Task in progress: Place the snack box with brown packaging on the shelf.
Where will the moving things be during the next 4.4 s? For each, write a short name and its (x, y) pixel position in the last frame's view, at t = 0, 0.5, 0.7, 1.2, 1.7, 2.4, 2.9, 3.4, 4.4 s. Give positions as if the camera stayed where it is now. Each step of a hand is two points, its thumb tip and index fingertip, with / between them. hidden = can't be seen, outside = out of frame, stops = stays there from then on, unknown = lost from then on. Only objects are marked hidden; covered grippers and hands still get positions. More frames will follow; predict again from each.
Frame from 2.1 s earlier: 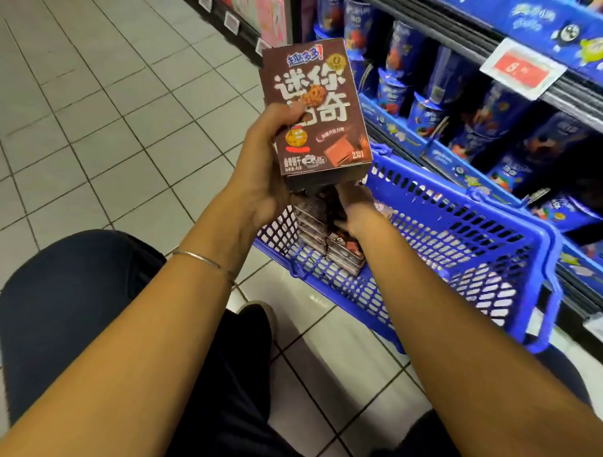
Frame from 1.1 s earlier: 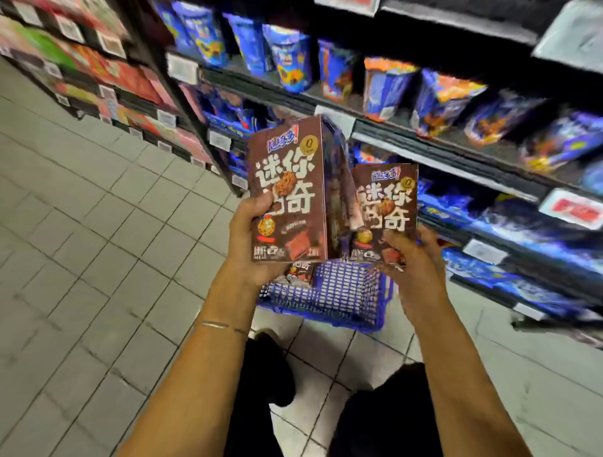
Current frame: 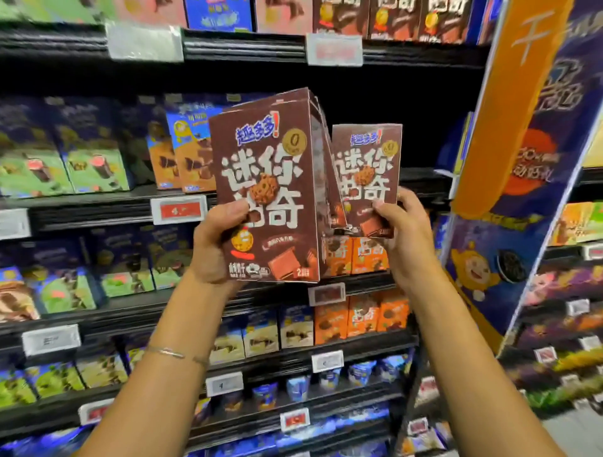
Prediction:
brown mini cookie box: (366, 179) (367, 126) (339, 136) (328, 129) (328, 127) (333, 129) (337, 131) (337, 131) hidden
brown mini cookie box: (237, 244) (285, 182) (299, 176) (317, 155) (312, 149) (348, 178) (395, 130) (353, 134) hidden
brown mini cookie box: hidden hidden hidden (329, 75) (323, 73) (304, 164) (299, 170) (313, 146) (370, 143)
right hand: (375, 203)/(377, 191) (371, 144)/(379, 135) (346, 151)/(353, 144) (326, 147)/(330, 137) (321, 140)/(323, 134) (360, 180)/(352, 163) (397, 137)/(392, 127) (363, 139)/(363, 138) (372, 163)/(380, 141)

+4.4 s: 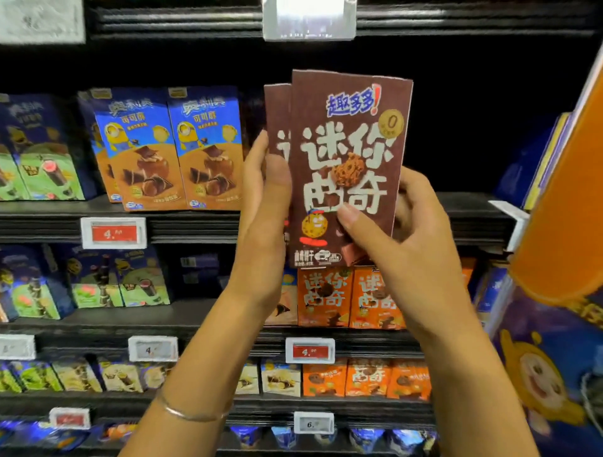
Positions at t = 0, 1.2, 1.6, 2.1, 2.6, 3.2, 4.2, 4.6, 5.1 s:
brown mini cookie box: hidden (384, 125) (384, 125) (377, 129) (373, 138) (373, 138) hidden hidden hidden
brown mini cookie box: (347, 170) (428, 138) (433, 135) (433, 135) (428, 138) (422, 137) hidden hidden hidden
brown mini cookie box: (281, 151) (337, 143) (335, 140) (328, 145) (328, 143) (319, 143) hidden hidden hidden
left hand: (295, 153)/(276, 139) (316, 135)/(312, 138) (324, 142)/(314, 132) (337, 132)/(340, 81) (332, 143)/(338, 115) (327, 126)/(338, 99) outside outside outside
right hand: (342, 205)/(372, 164) (433, 141)/(443, 149) (353, 151)/(358, 152) (360, 133)/(383, 118) (410, 143)/(440, 129) (411, 133)/(447, 122) outside outside outside

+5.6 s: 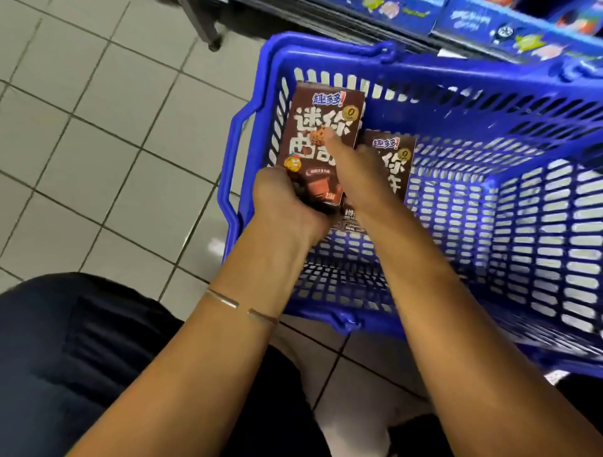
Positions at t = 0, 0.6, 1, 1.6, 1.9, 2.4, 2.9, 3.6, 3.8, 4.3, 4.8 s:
brown mini cookie box: (386, 170) (386, 170) (386, 170) (383, 180) (381, 176) (481, 156) hidden hidden hidden hidden hidden
brown mini cookie box: (320, 141) (412, 165) (344, 150) (322, 149) (328, 153) (365, 113) hidden hidden hidden hidden hidden
left hand: (299, 171)/(318, 156) (354, 162)/(374, 184) (342, 122)/(364, 134) (323, 126)/(338, 139) (327, 129)/(342, 142) (365, 86)/(377, 109) unknown
right hand: (325, 129)/(326, 150) (406, 153)/(387, 148) (450, 141)/(420, 167) (370, 178)/(388, 185) (372, 183)/(413, 178) (481, 173)/(477, 161) unknown

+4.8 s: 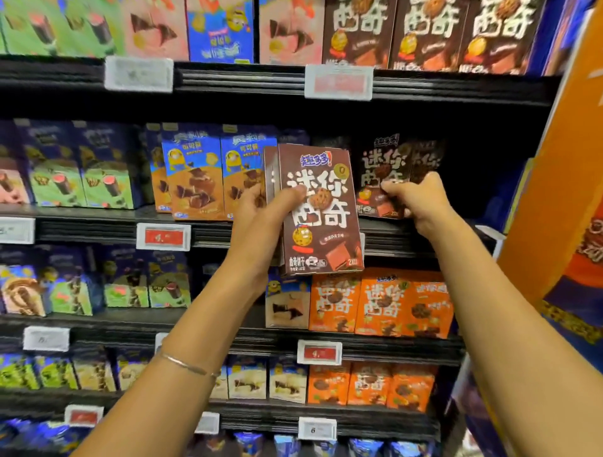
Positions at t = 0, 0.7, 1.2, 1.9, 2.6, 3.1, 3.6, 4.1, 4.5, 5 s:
brown mini cookie box: (319, 208) (339, 199) (372, 193) (443, 179) (437, 179) (440, 177) (428, 174) (434, 169) stops
brown mini cookie box: (272, 184) (296, 172) (324, 182) (330, 188) (330, 186) (331, 185) (332, 184) (352, 174) (356, 175) (338, 173)
left hand: (301, 191)/(287, 188) (320, 182)/(310, 185) (331, 160)/(320, 173) (305, 173)/(314, 176) (308, 170)/(314, 174) (309, 168)/(314, 173) (310, 167)/(313, 173) (325, 154)/(324, 158) (353, 170)/(345, 125) (303, 152)/(300, 139)
right hand: (382, 183)/(405, 179) (393, 182)/(397, 190) (380, 186)/(382, 176) (449, 170)/(470, 150) (439, 186)/(463, 170) (445, 192)/(462, 180) (430, 192)/(440, 193) (369, 166)/(374, 164) (366, 170)/(373, 166) (407, 165)/(419, 166)

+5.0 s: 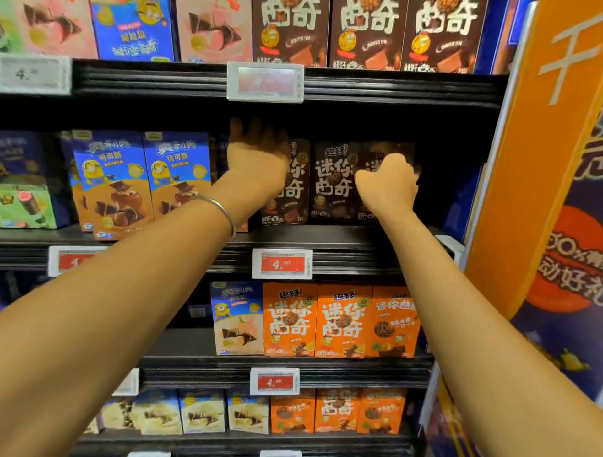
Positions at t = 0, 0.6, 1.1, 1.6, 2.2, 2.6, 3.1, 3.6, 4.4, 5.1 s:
brown mini cookie box: (386, 179) (386, 180) (390, 179) (387, 181) (388, 180) (377, 202) hidden hidden hidden hidden
brown mini cookie box: (286, 183) (287, 183) (293, 183) (292, 183) (295, 184) (289, 198) hidden hidden hidden hidden
left hand: (250, 160)/(247, 146) (278, 136)/(273, 121) (282, 163)/(280, 128) (298, 174)/(314, 120) (313, 174)/(314, 117) (182, 294)/(176, 262) outside outside outside outside
right hand: (362, 172)/(374, 173) (343, 176)/(349, 136) (352, 171)/(355, 136) (384, 184)/(404, 178) (389, 180)/(402, 177) (332, 245)/(322, 228) outside outside outside outside

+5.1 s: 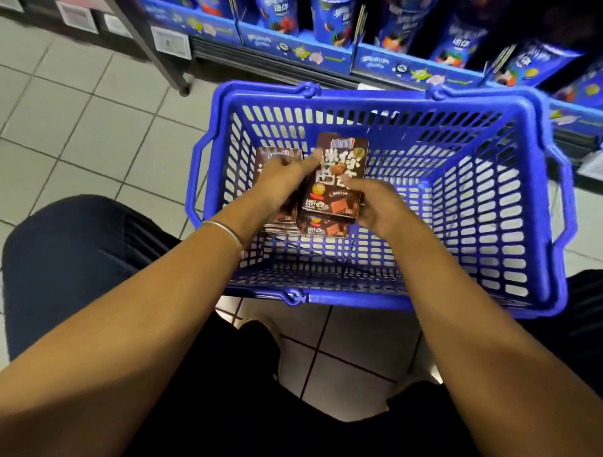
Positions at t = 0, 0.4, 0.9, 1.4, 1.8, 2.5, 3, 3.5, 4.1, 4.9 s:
brown mini cookie box: (335, 175) (289, 134) (290, 135) (292, 157) (285, 170) (273, 197) (272, 196) (269, 191) (258, 189) (296, 195)
brown mini cookie box: (276, 177) (276, 177) (270, 203) (391, 144) (361, 137) (286, 105) (267, 99) (258, 89) (225, 82) (306, 90)
brown mini cookie box: hidden (324, 196) (324, 196) (324, 196) (324, 196) (324, 196) (321, 198) (295, 204) (267, 215) (448, 146)
left hand: (322, 150)/(312, 164) (301, 128)/(290, 131) (302, 128)/(292, 134) (302, 136)/(280, 141) (293, 122)/(333, 152) (274, 114)/(270, 120) (249, 105)/(278, 120) (234, 97)/(266, 115) (207, 93)/(250, 111) (287, 96)/(306, 113)
right hand: (336, 181)/(344, 183) (311, 177)/(313, 183) (259, 199)/(282, 196) (384, 180)/(379, 169) (350, 181)/(341, 167) (339, 171)/(340, 180) (313, 210)/(326, 209) (296, 202)/(298, 204) (259, 203)/(284, 207) (433, 173)/(419, 163)

